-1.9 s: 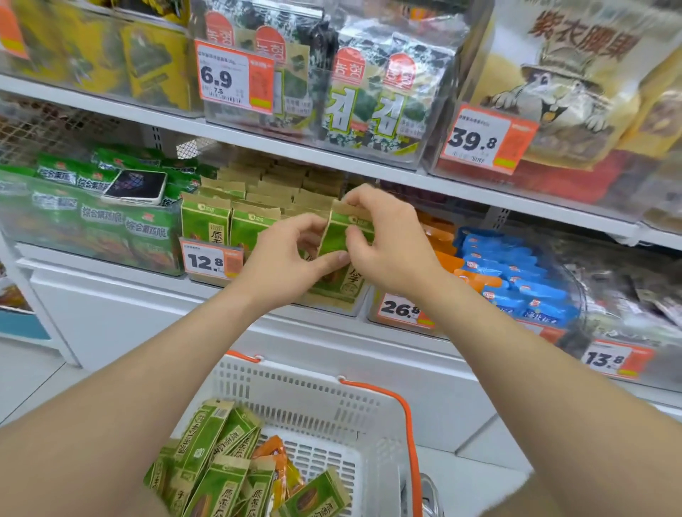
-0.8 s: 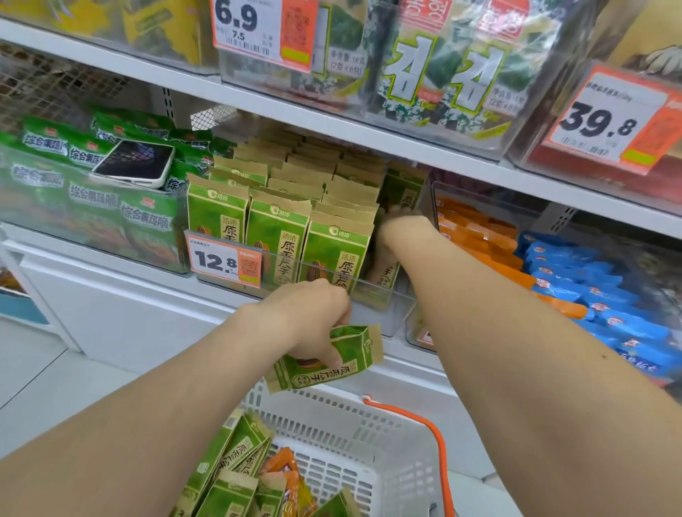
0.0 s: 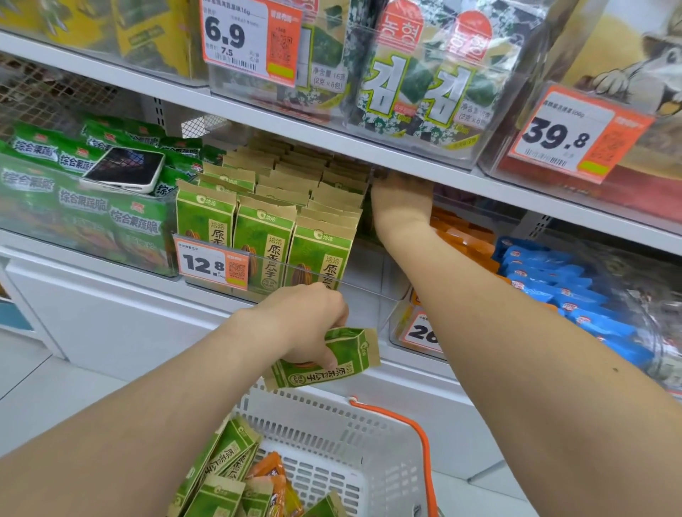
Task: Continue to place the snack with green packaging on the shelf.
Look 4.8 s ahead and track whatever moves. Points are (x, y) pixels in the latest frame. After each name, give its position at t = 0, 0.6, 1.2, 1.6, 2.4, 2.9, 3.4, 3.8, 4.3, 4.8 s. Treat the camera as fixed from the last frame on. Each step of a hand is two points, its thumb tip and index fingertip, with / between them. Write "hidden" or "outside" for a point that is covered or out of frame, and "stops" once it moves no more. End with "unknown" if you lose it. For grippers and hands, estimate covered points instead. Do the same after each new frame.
green sunflower seed pack: (370, 219) (379, 209) (390, 198) (390, 198) (390, 198) hidden hidden hidden hidden hidden
green sunflower seed pack: (325, 359) (323, 361) (321, 342) (346, 307) (383, 244) (373, 226) (362, 228) (374, 223) (374, 215) (373, 216)
left hand: (338, 365)/(332, 334) (335, 367)/(329, 334) (332, 351)/(326, 322) (355, 301)/(347, 288) (361, 278)/(358, 217) (356, 273)/(342, 216) (355, 274)/(343, 215) (354, 273)/(344, 216) (351, 276)/(346, 212) (334, 303)/(331, 300)

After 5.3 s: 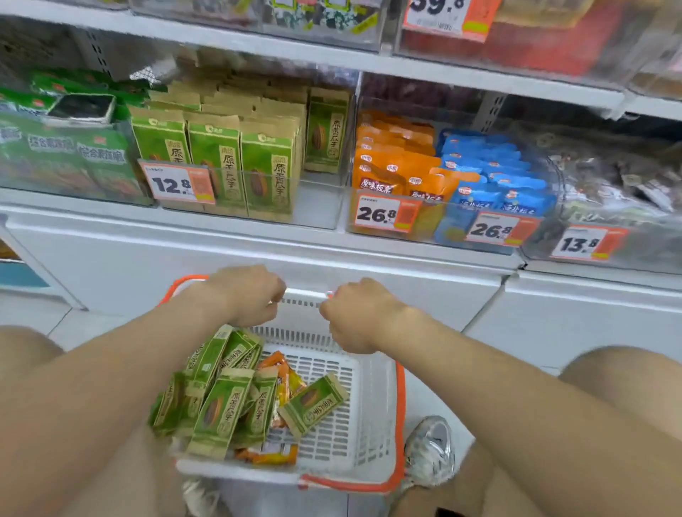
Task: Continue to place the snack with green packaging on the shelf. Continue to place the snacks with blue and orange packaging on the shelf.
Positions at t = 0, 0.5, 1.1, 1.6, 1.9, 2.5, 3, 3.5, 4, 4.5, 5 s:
green sunflower seed pack: (313, 404) (313, 404) (329, 398) (337, 347) (330, 322) (336, 223) (324, 112) (326, 142) (320, 140) (319, 127) (325, 125)
left hand: (275, 304)/(276, 300) (305, 415)/(305, 408) (314, 407)/(313, 385) (328, 353)/(328, 349) (315, 290)/(336, 301) (315, 182)/(329, 209) (300, 140)/(279, 102) (309, 167)/(298, 127) (300, 159)/(288, 117) (298, 159)/(288, 117) (294, 164)/(288, 115)
right hand: (340, 319)/(339, 322) (373, 407)/(367, 409) (364, 398)/(355, 396) (356, 336)/(363, 329) (331, 317)/(337, 312) (328, 224)/(337, 205) (332, 106)/(335, 69) (336, 139)/(325, 107) (335, 140)/(334, 125) (334, 143)/(331, 137) (325, 163)/(326, 160)

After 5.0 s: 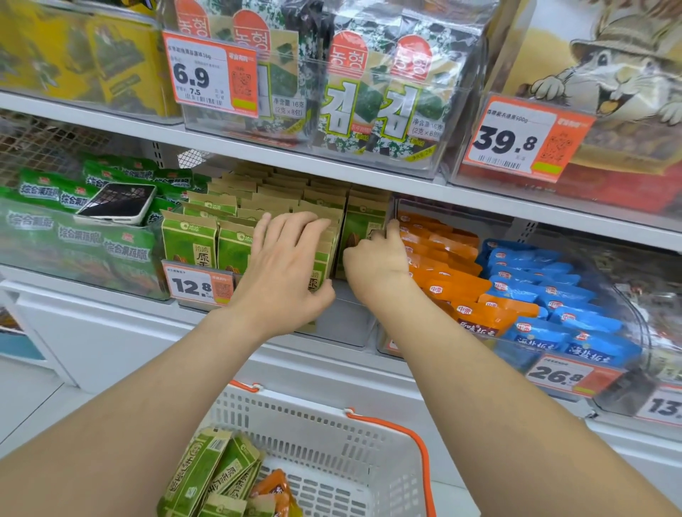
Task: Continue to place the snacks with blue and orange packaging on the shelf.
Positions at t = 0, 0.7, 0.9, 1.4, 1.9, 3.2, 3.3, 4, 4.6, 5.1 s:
green sunflower seed pack: (362, 229) (361, 243) stops
orange chestnut snack pouch: (276, 491) (276, 491) (276, 491) outside (283, 493) (518, 250) (514, 255) (491, 258) (474, 261) (470, 261)
left hand: (327, 283)/(327, 229) (267, 446)/(263, 426) (272, 450)/(264, 433) (269, 425)/(272, 414) (258, 402)/(260, 413) (443, 323)/(456, 315) (453, 328)/(459, 322) (450, 315)/(441, 302) (456, 319)/(447, 301) (440, 318)/(440, 300)
right hand: (360, 273)/(360, 267) (318, 450)/(322, 457) (306, 440)/(298, 436) (286, 510)/(266, 509) (301, 482)/(298, 489) (567, 257)/(560, 241) (564, 270)/(553, 253) (530, 268)/(519, 253) (499, 259)/(478, 241) (497, 270)/(476, 254)

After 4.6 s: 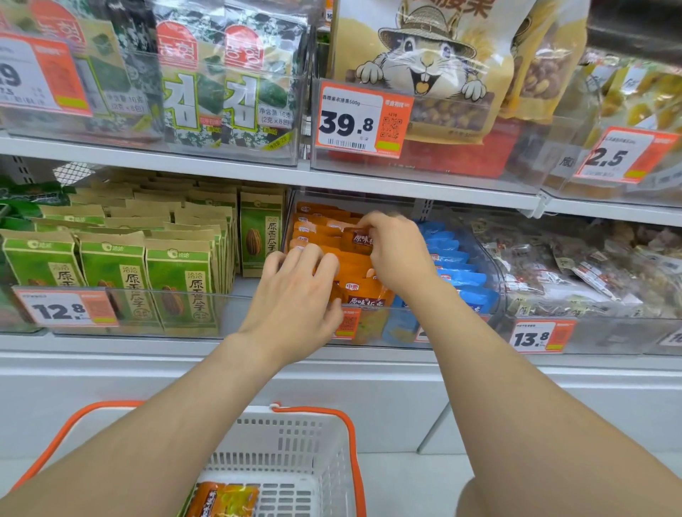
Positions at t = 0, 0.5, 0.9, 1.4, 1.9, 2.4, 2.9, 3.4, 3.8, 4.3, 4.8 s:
orange chestnut snack pouch: outside outside outside outside outside outside outside outside outside outside (297, 460)
left hand: (339, 296)/(331, 280) (326, 297)/(323, 281) (269, 336)/(231, 347) (195, 461)/(193, 460) outside outside outside outside outside outside (272, 460)/(273, 438)
right hand: (381, 235)/(361, 220) (379, 245)/(361, 233) (286, 329)/(289, 329) (237, 512)/outside outside (275, 512)/(264, 515) (278, 485)/(272, 501) (301, 499)/(281, 485) (306, 482)/(290, 478) (307, 486)/(292, 481) (329, 419)/(329, 418)

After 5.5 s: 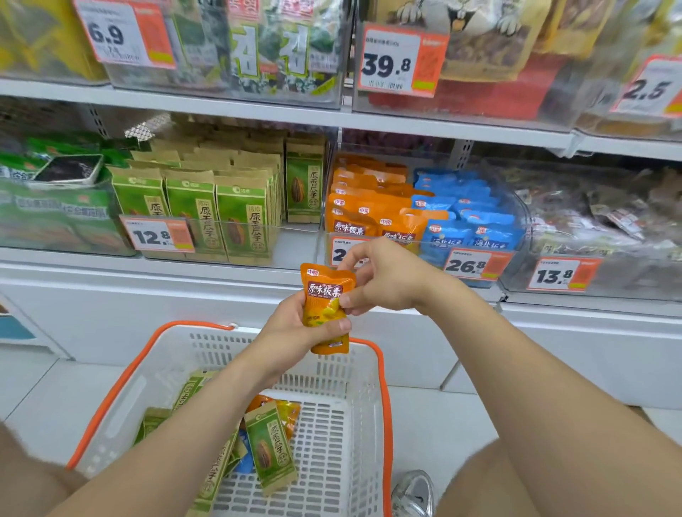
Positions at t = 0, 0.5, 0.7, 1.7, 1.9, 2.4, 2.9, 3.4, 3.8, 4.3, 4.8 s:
orange chestnut snack pouch: (326, 309) (357, 253) (407, 170) (418, 166) (408, 170) (393, 180) (395, 185) (395, 184) hidden hidden hidden
left hand: (351, 322)/(340, 298) (379, 277)/(358, 246) (383, 240)/(355, 196) (402, 193)/(398, 190) (401, 194)/(401, 188) (397, 196)/(384, 191) (384, 189)/(379, 188) (388, 199)/(381, 197) (377, 203)/(373, 191) (287, 307)/(273, 310) (245, 412)/(256, 402)
right hand: (340, 304)/(339, 278) (347, 262)/(346, 234) (407, 179)/(402, 153) (431, 170)/(420, 156) (427, 175)/(411, 155) (410, 184)/(405, 174) (414, 194)/(409, 184) (416, 195)/(412, 174) (409, 185)/(403, 180) (321, 323)/(325, 327) (316, 407)/(315, 413)

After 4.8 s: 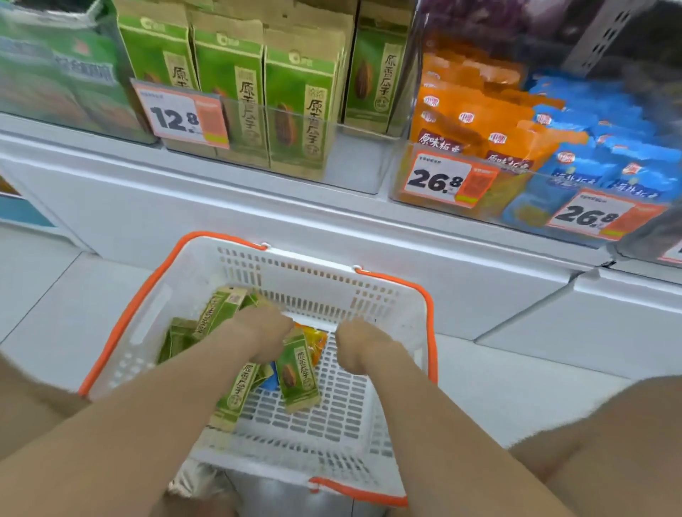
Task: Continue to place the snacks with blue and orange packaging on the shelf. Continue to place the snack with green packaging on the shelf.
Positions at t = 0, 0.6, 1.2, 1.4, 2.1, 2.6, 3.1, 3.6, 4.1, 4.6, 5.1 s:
orange chestnut snack pouch: (307, 340) (293, 328) (318, 297) (328, 269) (400, 176) (491, 111) (649, 33) (573, 49) (543, 54) (519, 70) (522, 78)
left hand: (275, 340)/(286, 330) (267, 342)/(268, 342) (315, 296)/(310, 299) (324, 257)/(322, 264) (390, 143)/(395, 143) (459, 75)/(456, 104) (460, 92)/(469, 88) (509, 88)/(496, 82) (510, 87)/(491, 100) (506, 90)/(494, 104) (505, 84)/(497, 80)
right hand: (352, 347)/(351, 354) (306, 370)/(308, 330) (308, 330)/(310, 313) (312, 291)/(314, 280) (382, 198)/(414, 162) (470, 97)/(501, 80) (647, 70)/(651, 37) (573, 76)/(579, 61) (577, 70)/(565, 34) (536, 95)/(534, 77) (548, 94)/(545, 87)

